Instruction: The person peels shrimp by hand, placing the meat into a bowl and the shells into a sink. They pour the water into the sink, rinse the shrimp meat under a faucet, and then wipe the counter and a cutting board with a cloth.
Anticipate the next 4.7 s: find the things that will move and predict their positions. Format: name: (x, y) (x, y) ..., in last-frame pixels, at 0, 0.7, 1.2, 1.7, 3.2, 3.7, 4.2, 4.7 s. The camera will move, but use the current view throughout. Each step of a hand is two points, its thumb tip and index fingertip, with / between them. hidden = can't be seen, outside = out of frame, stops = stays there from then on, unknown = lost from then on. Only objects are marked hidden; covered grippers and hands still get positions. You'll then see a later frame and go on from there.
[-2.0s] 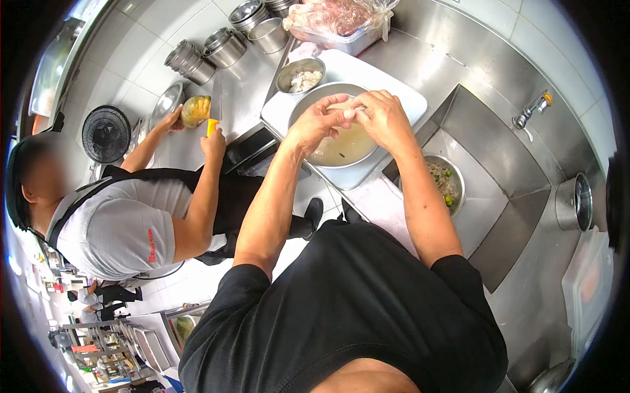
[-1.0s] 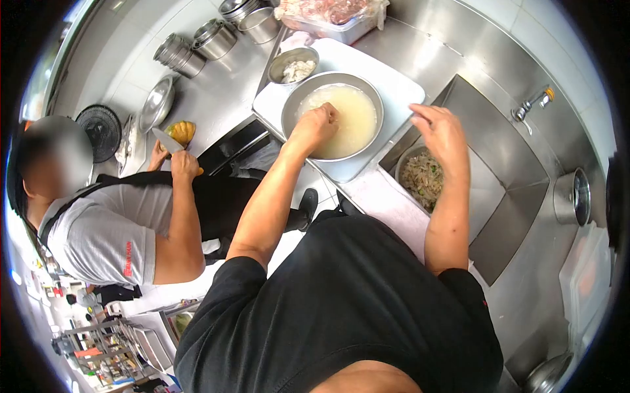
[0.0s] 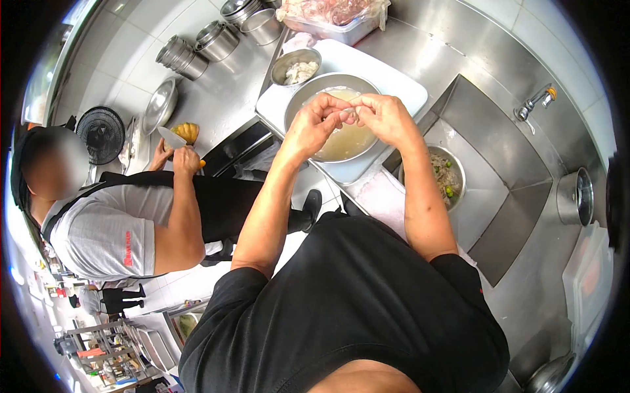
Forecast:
raw shrimp: (349, 115) (351, 104) (343, 109) (344, 110) (338, 112) (338, 105) (342, 97) (343, 102)
left hand: (346, 114)/(346, 109) (351, 114)/(351, 100) (345, 104)/(345, 106) (339, 99)/(339, 108) (341, 113)/(340, 117) (335, 113)/(332, 101) (343, 105)/(340, 90) (327, 129)/(327, 121)
right hand: (360, 111)/(352, 107) (356, 104)/(359, 99) (351, 112)/(355, 113) (351, 117)/(358, 120) (375, 118)/(373, 107) (351, 108)/(338, 81) (355, 104)/(352, 99) (436, 127)/(436, 122)

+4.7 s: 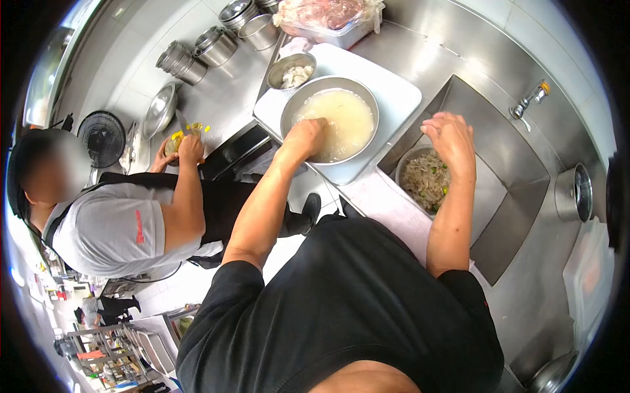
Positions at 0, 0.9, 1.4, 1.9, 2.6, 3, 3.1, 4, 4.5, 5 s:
raw shrimp: (336, 104) (337, 111) (343, 107) (341, 111) hidden hidden hidden (331, 105) (338, 112) (345, 120)
left hand: (323, 131)/(322, 124) (325, 108)/(330, 100) (341, 108)/(338, 108) (332, 100)/(339, 101) (340, 134)/(339, 112) (342, 135)/(340, 133) (335, 126)/(336, 129) (331, 98)/(329, 100) (317, 119)/(317, 117) (343, 116)/(342, 117)
right hand: (429, 126)/(429, 122) (349, 108)/(338, 102) (348, 110)/(353, 109) (349, 116)/(353, 117) (442, 132)/(445, 125) (391, 132)/(389, 120) (377, 127)/(375, 112) (338, 108)/(339, 103) (399, 127)/(399, 120) (355, 118)/(351, 108)

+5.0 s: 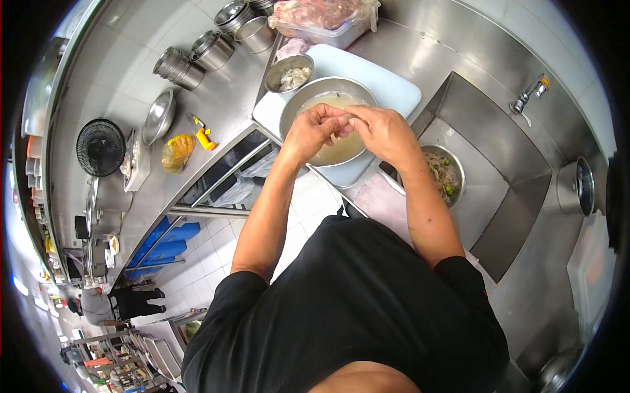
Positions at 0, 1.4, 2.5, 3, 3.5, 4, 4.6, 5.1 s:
raw shrimp: (345, 122) (347, 104) (313, 87) hidden hidden hidden hidden hidden
shrimp shell piece: hidden hidden (371, 106) (386, 110) (405, 127) hidden hidden hidden
left hand: (343, 118)/(343, 119) (341, 112)/(339, 92) (323, 83)/(327, 87) (356, 95)/(356, 85) (319, 69)/(317, 61) (335, 119)/(331, 100) (345, 139)/(342, 137) (330, 108)/(333, 103)
right hand: (356, 120)/(351, 110) (352, 107)/(348, 102) (375, 124)/(383, 127) (392, 130)/(400, 132) (413, 138)/(413, 135) (453, 144)/(455, 141) (389, 133)/(388, 124) (343, 124)/(338, 113)

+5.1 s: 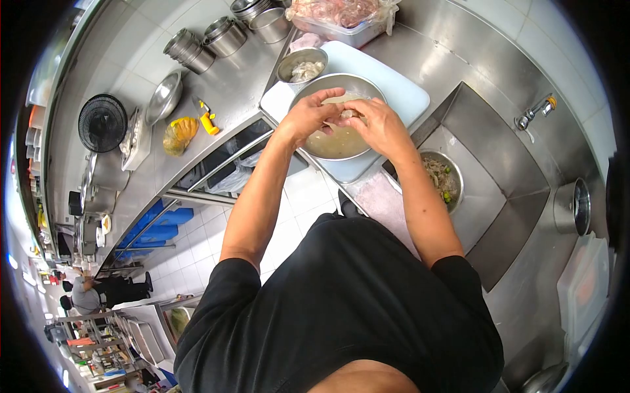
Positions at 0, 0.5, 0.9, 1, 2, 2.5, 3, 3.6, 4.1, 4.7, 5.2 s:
raw shrimp: (346, 115) (351, 102) (363, 117) (363, 116) (363, 111) (360, 98) (362, 105) (347, 104) (313, 65) hidden hidden
left hand: (342, 103)/(344, 99) (353, 101)/(351, 106) (362, 111)/(362, 114) (351, 116)/(350, 115) (350, 106)/(352, 106) (348, 101)/(352, 90) (364, 112)/(362, 100) (343, 93)/(348, 99) (320, 66)/(313, 64) (348, 134)/(353, 119) (342, 115)/(348, 113)
right hand: (352, 119)/(348, 108) (362, 107)/(364, 105) (388, 124)/(388, 119) (411, 130)/(412, 124) (370, 105)/(360, 104) (372, 103)/(364, 96) (369, 108)/(369, 105) (358, 114)/(361, 114) (431, 139)/(429, 138) (445, 161)/(442, 160) (446, 153)/(446, 155)

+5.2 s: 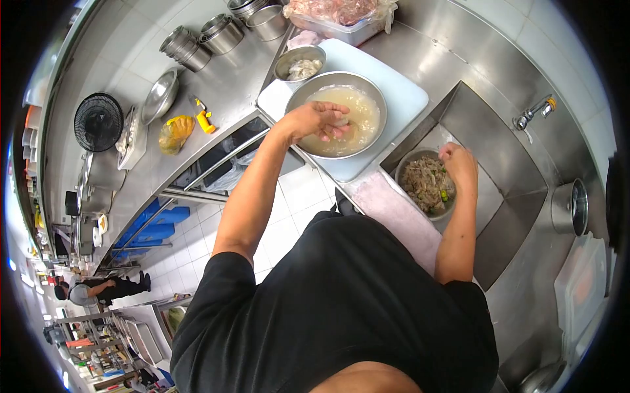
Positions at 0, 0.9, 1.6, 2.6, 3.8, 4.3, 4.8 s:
raw shrimp: (340, 122) (336, 109) hidden (331, 91) (341, 97) (320, 75) (354, 87)
left hand: (340, 114)/(346, 112) (333, 122)/(326, 110) (333, 130)/(332, 131) (321, 100)/(327, 101) (334, 85)/(339, 92) (321, 72)/(328, 75) (352, 84)/(352, 84)
right hand: (444, 153)/(445, 154) (345, 113)/(347, 110) (436, 138)/(439, 135) (335, 101)/(339, 97) (340, 96)/(344, 97) (354, 98)/(357, 101) (412, 110)/(420, 100)

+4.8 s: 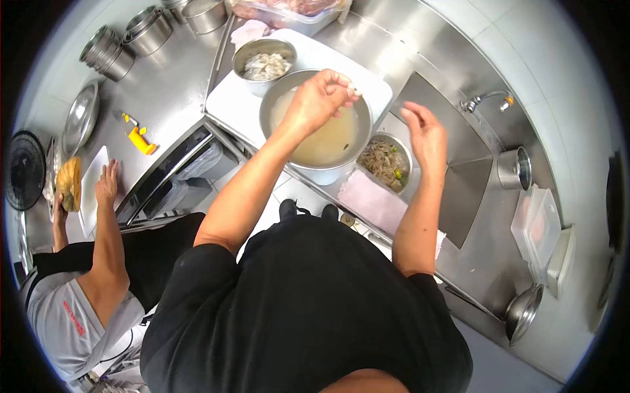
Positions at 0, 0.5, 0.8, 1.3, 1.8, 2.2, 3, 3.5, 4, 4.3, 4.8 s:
raw shrimp: (352, 92) (396, 108) (287, 51) hidden hidden hidden hidden hidden hidden hidden hidden
raw shrimp: hidden hidden hidden hidden hidden (322, 127) (290, 73) hidden hidden hidden hidden
raw shrimp: hidden hidden hidden hidden hidden (331, 126) (331, 116) (337, 98) (336, 102) (339, 105) (344, 109)
left hand: (353, 90)/(347, 88) (395, 105)/(389, 102) (291, 45)/(286, 38) (277, 72)/(261, 76) (306, 134)/(308, 125) (316, 132)/(315, 127) (288, 73)/(292, 80) (324, 96)/(319, 80) (326, 95)/(331, 95) (307, 113)/(306, 107) (338, 112)/(338, 110)
right hand: (404, 114)/(408, 103) (417, 120)/(412, 114) (421, 142)/(421, 140) (401, 110)/(399, 107) (330, 119)/(322, 112) (337, 127)/(330, 122) (335, 119)/(333, 109) (348, 99)/(344, 86) (345, 108)/(340, 102) (393, 117)/(389, 109) (356, 116)/(352, 102)

